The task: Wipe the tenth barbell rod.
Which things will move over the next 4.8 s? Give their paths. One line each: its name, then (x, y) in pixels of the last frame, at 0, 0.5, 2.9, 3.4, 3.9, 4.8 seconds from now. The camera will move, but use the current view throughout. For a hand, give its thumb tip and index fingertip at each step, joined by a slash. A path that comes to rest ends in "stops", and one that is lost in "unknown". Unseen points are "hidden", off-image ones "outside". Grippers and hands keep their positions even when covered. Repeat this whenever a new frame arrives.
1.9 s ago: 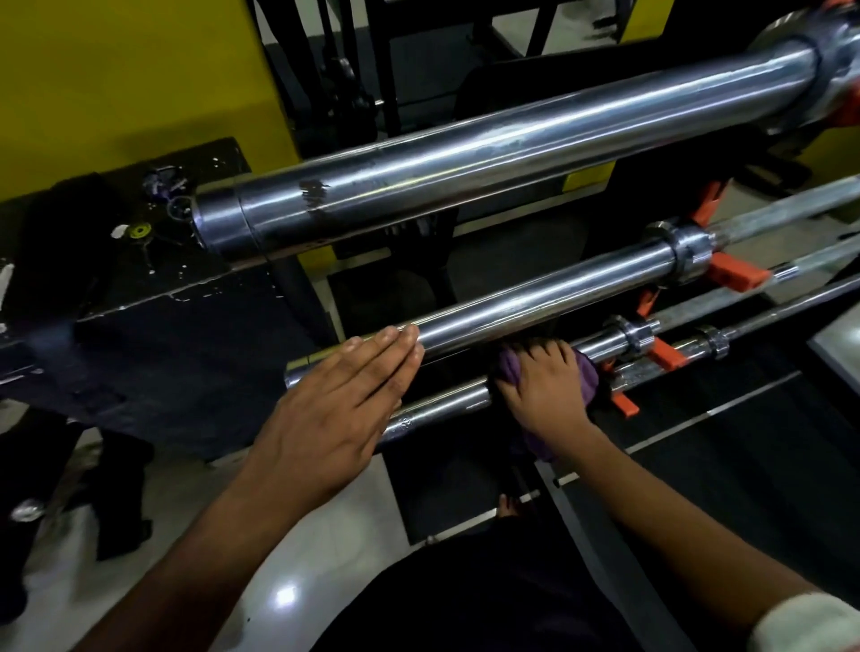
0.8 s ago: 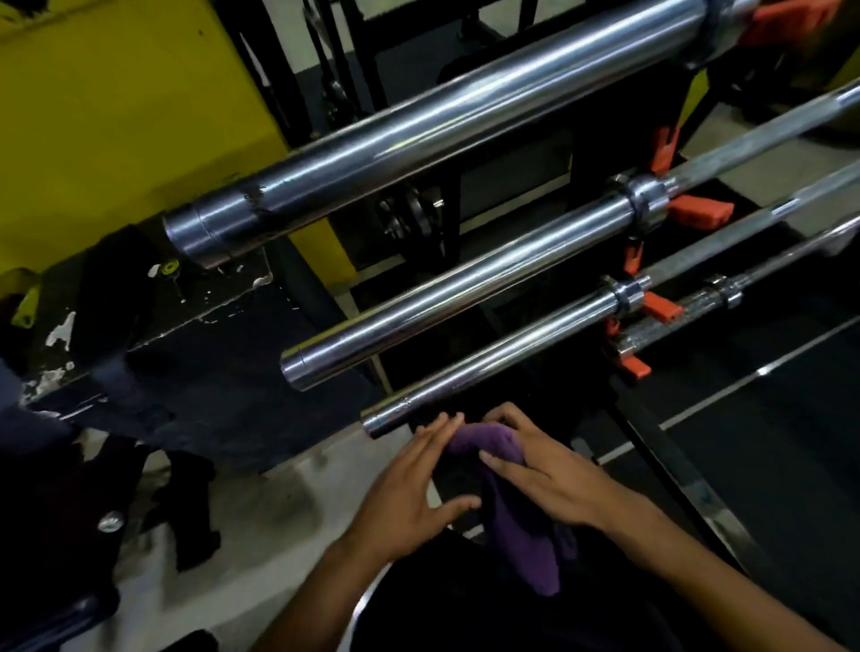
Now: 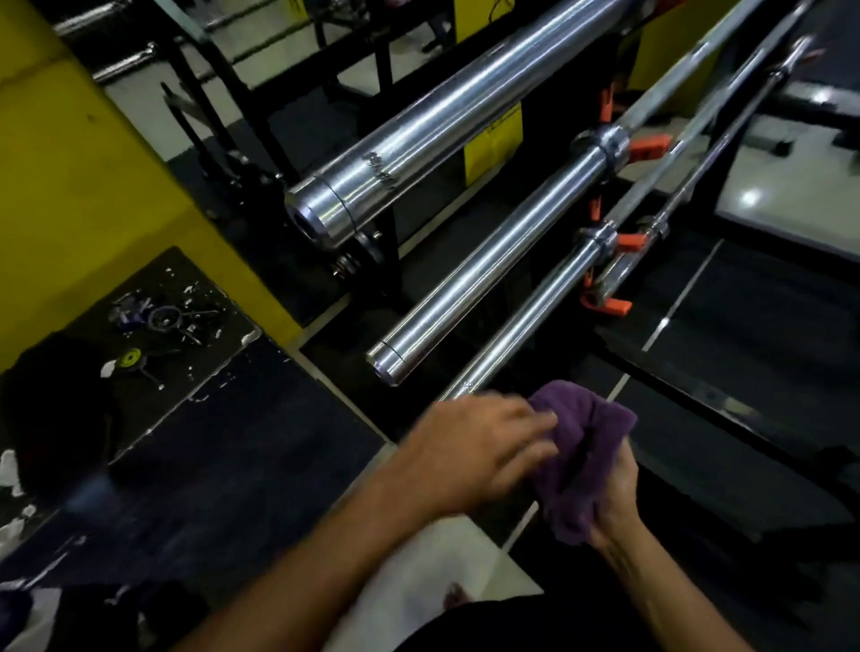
purple cloth: (578, 454) (444, 404) (647, 388) (647, 336) (582, 299) (600, 296)
left hand: (537, 425)/(541, 381) (446, 321)/(453, 263) (615, 389)/(654, 368) (617, 280)/(638, 236) (550, 236)/(577, 185) (546, 236)/(568, 186)
right hand: (603, 414)/(562, 404) (418, 428)/(425, 403) (668, 331)/(639, 355) unknown

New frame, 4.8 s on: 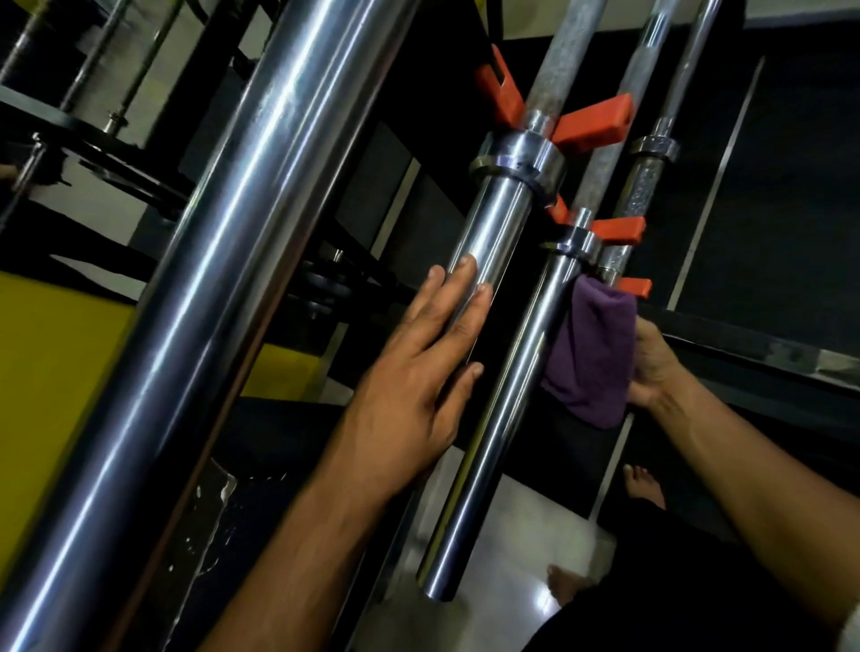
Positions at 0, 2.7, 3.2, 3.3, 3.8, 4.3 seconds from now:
purple cloth: (594, 350) hidden hidden hidden (447, 562) outside
left hand: (471, 362)/(474, 281) (442, 439)/(427, 346) (442, 438)/(428, 346) (440, 438)/(426, 346) (442, 436)/(427, 343) outside/(638, 649)

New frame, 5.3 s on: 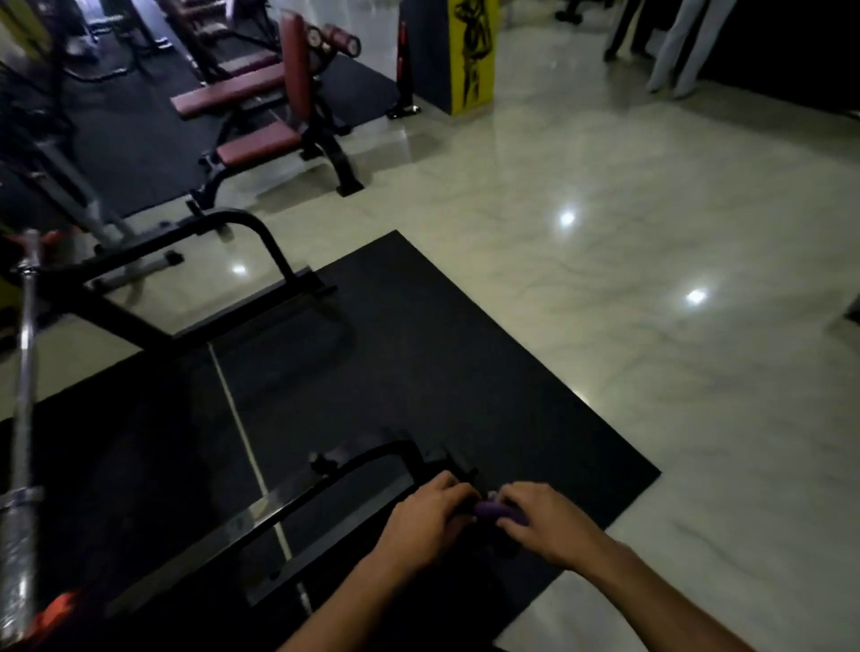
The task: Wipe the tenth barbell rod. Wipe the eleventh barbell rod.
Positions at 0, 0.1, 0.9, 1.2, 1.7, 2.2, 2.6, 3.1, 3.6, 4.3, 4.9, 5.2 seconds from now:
purple cloth: (493, 512) (498, 479) (527, 281) (492, 239) (378, 223) (244, 191) (180, 200) (121, 201) (36, 196) (40, 261) (41, 260) (27, 243)
left hand: (474, 516)/(480, 487) (473, 487)/(477, 449) (426, 326)/(419, 320) (414, 288)/(405, 285) (363, 246)/(336, 231) (241, 193)/(236, 194) (156, 188)/(148, 199) (29, 221)/(10, 222) outside outside stops
right hand: (495, 524)/(494, 512) (513, 484)/(518, 482) (529, 270)/(536, 270) (490, 235)/(495, 235) (373, 213)/(369, 220) (263, 201)/(246, 190) (181, 204)/(169, 202) (95, 193)/(102, 199) (24, 183)/(22, 182) (39, 261)/(26, 264) (48, 254)/(24, 256) (45, 247)/(20, 240)

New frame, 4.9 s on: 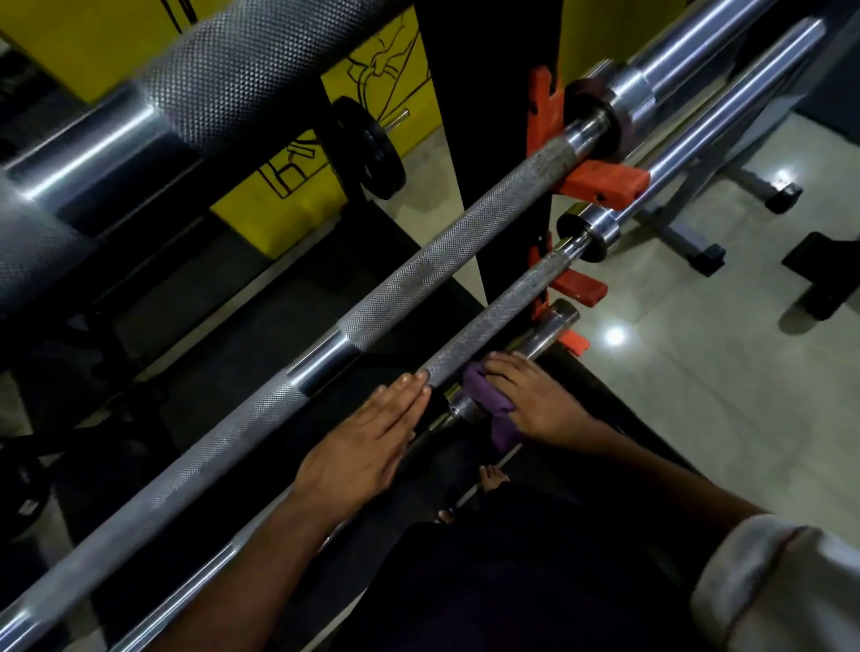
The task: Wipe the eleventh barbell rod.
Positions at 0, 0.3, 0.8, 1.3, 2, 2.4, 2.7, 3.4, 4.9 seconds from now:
purple cloth: (492, 401) (526, 346) (541, 416) (539, 397) (509, 401) (482, 355) (521, 394) (499, 415) (444, 477)
left hand: (406, 434)/(421, 386) (407, 432)/(421, 386) (410, 434)/(422, 385) (443, 456)/(452, 398) (420, 454)/(452, 413) (418, 453)/(454, 412) (419, 449)/(456, 411) (419, 474)/(433, 433) (351, 509)/(389, 471)
right hand: (510, 402)/(493, 365) (528, 379)/(528, 333) (549, 407)/(550, 387) (581, 380)/(557, 365) (543, 369)/(519, 357) (519, 352)/(486, 352) (555, 366)/(533, 361) (469, 414)/(473, 394) (451, 456)/(442, 451)

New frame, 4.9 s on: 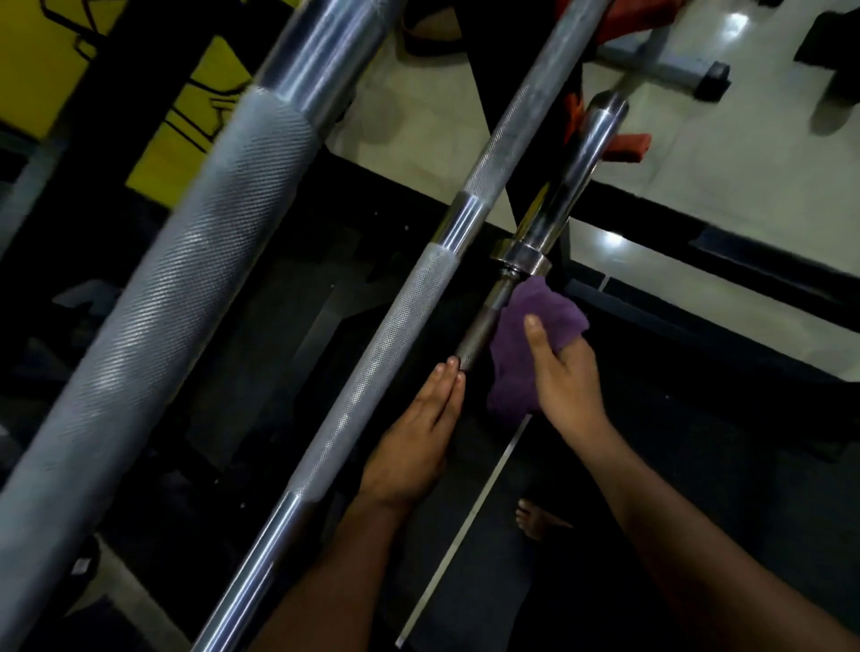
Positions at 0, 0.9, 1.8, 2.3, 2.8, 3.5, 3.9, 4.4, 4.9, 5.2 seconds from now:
purple cloth: (527, 347) (655, 561) (502, 319) (443, 394) (434, 411) (540, 411) (491, 325) (471, 328) (432, 406) (443, 449)
left hand: (422, 434)/(453, 374) (592, 540)/(567, 473) (315, 520)/(287, 447) (306, 520)/(299, 450) (300, 522)/(295, 450) (307, 519)/(300, 451) (309, 515)/(303, 450) (309, 512)/(308, 450) (313, 511)/(314, 451) (284, 552)/(298, 495)
right hand: (527, 318)/(513, 319) (611, 465)/(611, 450) (476, 357)/(472, 310) (446, 416)/(441, 377) (439, 447)/(420, 408) (571, 370)/(542, 383) (539, 289)/(499, 290) (496, 269)/(479, 291) (421, 375)/(444, 374) (421, 442)/(453, 419)

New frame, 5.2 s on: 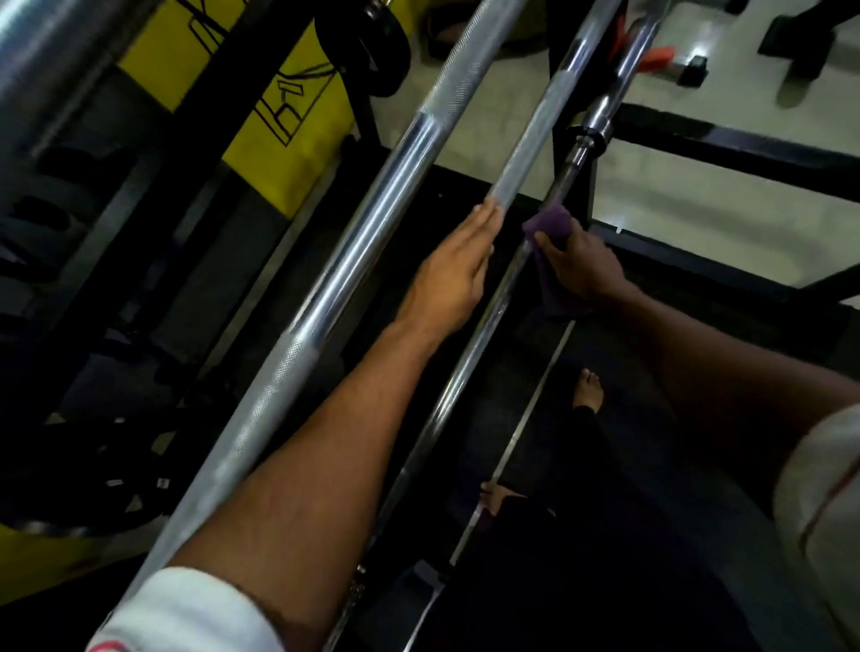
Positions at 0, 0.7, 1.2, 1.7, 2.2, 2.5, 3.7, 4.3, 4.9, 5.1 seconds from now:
purple cloth: (551, 249) (477, 349) (504, 282) (502, 288) (547, 349) (514, 293) (491, 322) (519, 424) (503, 414) (450, 368)
left hand: (479, 258)/(487, 221) (385, 424)/(391, 376) (387, 423)/(389, 374) (386, 423)/(390, 374) (386, 425)/(389, 375) (386, 424)/(389, 374) (383, 427)/(390, 374) (389, 430)/(392, 385) (319, 557)/(316, 504) (318, 562)/(315, 503)
right hand: (540, 235)/(555, 232) (439, 389)/(453, 362) (473, 313)/(486, 292) (473, 323)/(481, 292) (576, 323)/(543, 326) (538, 268)/(496, 271) (482, 300)/(484, 307) (498, 406)/(506, 385) (489, 408)/(494, 373) (446, 392)/(450, 351)

